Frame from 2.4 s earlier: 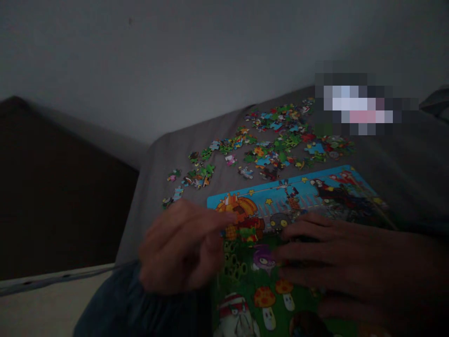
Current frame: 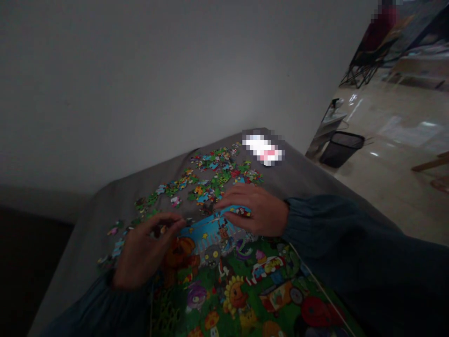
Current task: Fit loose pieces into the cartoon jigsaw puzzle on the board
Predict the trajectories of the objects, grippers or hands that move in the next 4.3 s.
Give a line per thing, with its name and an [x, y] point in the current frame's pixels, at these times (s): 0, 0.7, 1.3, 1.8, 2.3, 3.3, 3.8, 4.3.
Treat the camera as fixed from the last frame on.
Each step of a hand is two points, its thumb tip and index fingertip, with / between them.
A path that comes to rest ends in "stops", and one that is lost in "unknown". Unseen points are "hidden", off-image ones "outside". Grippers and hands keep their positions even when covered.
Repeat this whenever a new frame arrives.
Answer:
left hand: [186, 221]/[181, 222] [204, 255]/[218, 240] [208, 258]/[219, 238] [207, 257]/[220, 239] [210, 260]/[225, 244] [215, 265]/[224, 246] [216, 268]/[224, 246] [211, 264]/[221, 243]
right hand: [224, 215]/[215, 213] [227, 237]/[221, 241] [226, 250]/[221, 244] [226, 255]/[220, 246] [231, 250]/[222, 240] [231, 249]/[225, 242] [239, 193]/[235, 189] [236, 199]/[233, 191]

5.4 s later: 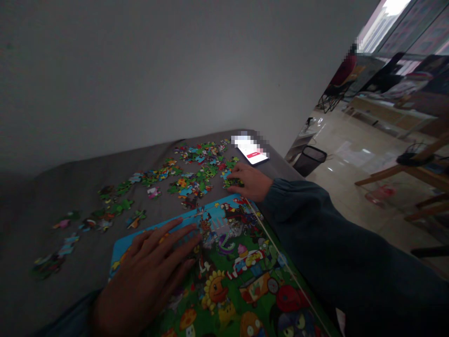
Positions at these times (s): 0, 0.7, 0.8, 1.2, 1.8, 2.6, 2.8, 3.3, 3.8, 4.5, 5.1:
joined blue and green puzzle pieces: hidden hidden hidden [220, 173] [191, 252] [172, 245] [173, 245] [179, 246] [177, 246] [178, 245] [183, 240]
left hand: [191, 261]/[203, 237] [187, 259]/[204, 240] [187, 259]/[203, 240] [182, 256]/[197, 239] [185, 263]/[186, 259] [182, 251]/[176, 249] [184, 253]/[179, 251] [182, 246]/[177, 270] [184, 251]/[182, 267] [174, 247]/[170, 256] [110, 187]/[105, 179]
right hand: [228, 190]/[226, 181] [219, 181]/[215, 175] [216, 178]/[211, 170] [215, 178]/[216, 174] [190, 267]/[188, 257] [190, 273]/[180, 257] [192, 275]/[184, 258] [192, 278]/[186, 265] [195, 269]/[188, 269] [188, 258]/[176, 260] [191, 245]/[182, 246]

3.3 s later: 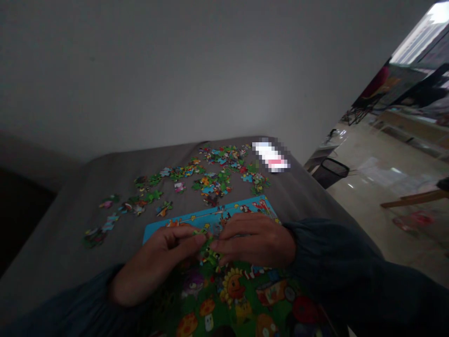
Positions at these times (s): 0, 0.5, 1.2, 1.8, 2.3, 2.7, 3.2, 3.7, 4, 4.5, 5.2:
joined blue and green puzzle pieces: [206, 235] [205, 235] [205, 235] [209, 231] [209, 231] [207, 231] [207, 229] [207, 230] [210, 231] [210, 233] [217, 225]
dark green puzzle piece: hidden hidden hidden hidden hidden hidden hidden [184, 169] [178, 170] [178, 172] [196, 230]
left hand: [210, 235]/[202, 257] [212, 240]/[207, 256] [202, 236]/[194, 244] [144, 176]/[140, 169] [176, 179]/[174, 169] [180, 173]/[177, 162] [190, 172]/[188, 161] [190, 173]/[187, 166] [185, 175]/[182, 168] [187, 174]/[184, 169] [211, 237]/[215, 228]
right hand: [219, 265]/[213, 253] [222, 258]/[214, 257] [216, 247]/[205, 246] [216, 237]/[207, 236] [215, 240]/[206, 239] [215, 241]/[205, 240] [216, 239]/[207, 238] [216, 239]/[206, 239] [217, 240]/[207, 239] [217, 242]/[207, 241] [222, 231]/[217, 218]

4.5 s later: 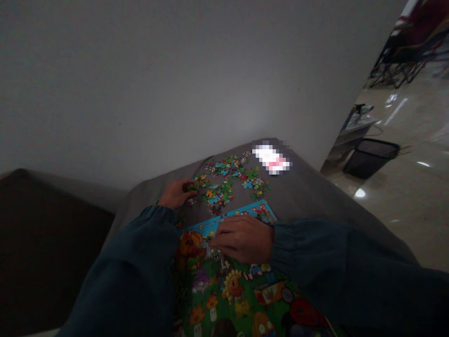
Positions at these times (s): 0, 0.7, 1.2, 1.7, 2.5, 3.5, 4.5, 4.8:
joined blue and green puzzle pieces: [210, 240] [211, 233] [208, 238] [209, 243] [204, 257] [209, 255] stops
dark green puzzle piece: [190, 188] [195, 238] [194, 241] [192, 238] [193, 237] [194, 240] [186, 237] [187, 238]
left hand: [198, 188]/[195, 184] [206, 243]/[213, 235] [203, 242]/[212, 246] [203, 238]/[210, 237] [201, 238]/[206, 233] [211, 248]/[211, 242] [202, 238]/[201, 234] [202, 238]/[204, 237]
right hand: [215, 247]/[209, 247] [213, 238]/[213, 227] [208, 238]/[218, 234] [206, 252]/[220, 241] [205, 261]/[214, 254] [207, 251]/[222, 247] [210, 269]/[218, 258] [207, 266]/[218, 261]

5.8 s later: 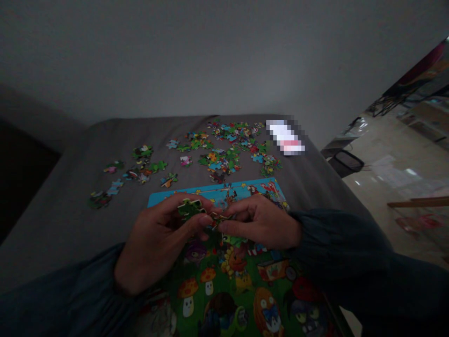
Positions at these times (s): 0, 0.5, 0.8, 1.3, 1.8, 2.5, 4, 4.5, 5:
joined blue and green puzzle pieces: [215, 220] [213, 219] [212, 218] [224, 187] [216, 206] [224, 197] [211, 201] stops
dark green puzzle piece: [190, 209] [195, 201] [196, 197] [194, 211] [181, 213] [186, 223] [175, 211] [179, 218] [179, 220]
green patterned puzzle piece: hidden hidden hidden [242, 216] [238, 228] [242, 221] hidden hidden hidden
left hand: [217, 213]/[211, 211] [197, 187]/[207, 193] [208, 199]/[213, 191] [217, 212]/[216, 211] [213, 204]/[208, 204] [220, 219]/[220, 215] [209, 201]/[203, 215] [214, 209]/[207, 221] [212, 210]/[203, 222]
right hand: [212, 236]/[219, 237] [215, 230]/[223, 237] [214, 232]/[218, 237] [221, 200]/[225, 209] [218, 219]/[225, 227] [218, 208]/[229, 217] [214, 231]/[227, 224] [216, 224]/[226, 218] [219, 219]/[218, 214]

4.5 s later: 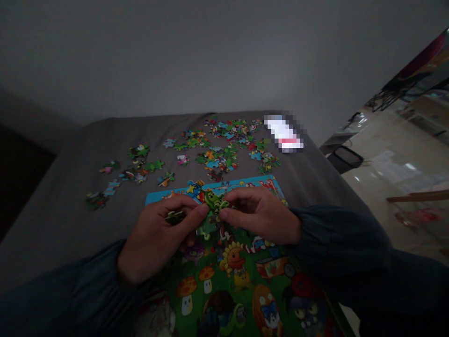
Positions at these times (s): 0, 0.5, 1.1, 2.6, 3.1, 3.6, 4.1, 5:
joined blue and green puzzle pieces: [208, 198] [205, 197] [199, 203] [195, 202] [206, 197] stops
green patterned puzzle piece: hidden hidden hidden [241, 195] [233, 203] [232, 201] [226, 196] [228, 193]
left hand: [211, 207]/[204, 220] [209, 209]/[200, 221] [211, 213]/[208, 224] [210, 214]/[209, 230] [210, 213]/[204, 229] [209, 211]/[204, 223] stops
right hand: [212, 223]/[223, 216] [216, 217]/[215, 213] [220, 213]/[216, 211] [239, 208]/[241, 192] [229, 214]/[221, 205] [229, 211]/[221, 203] [226, 207]/[227, 189] [221, 205]/[230, 205]

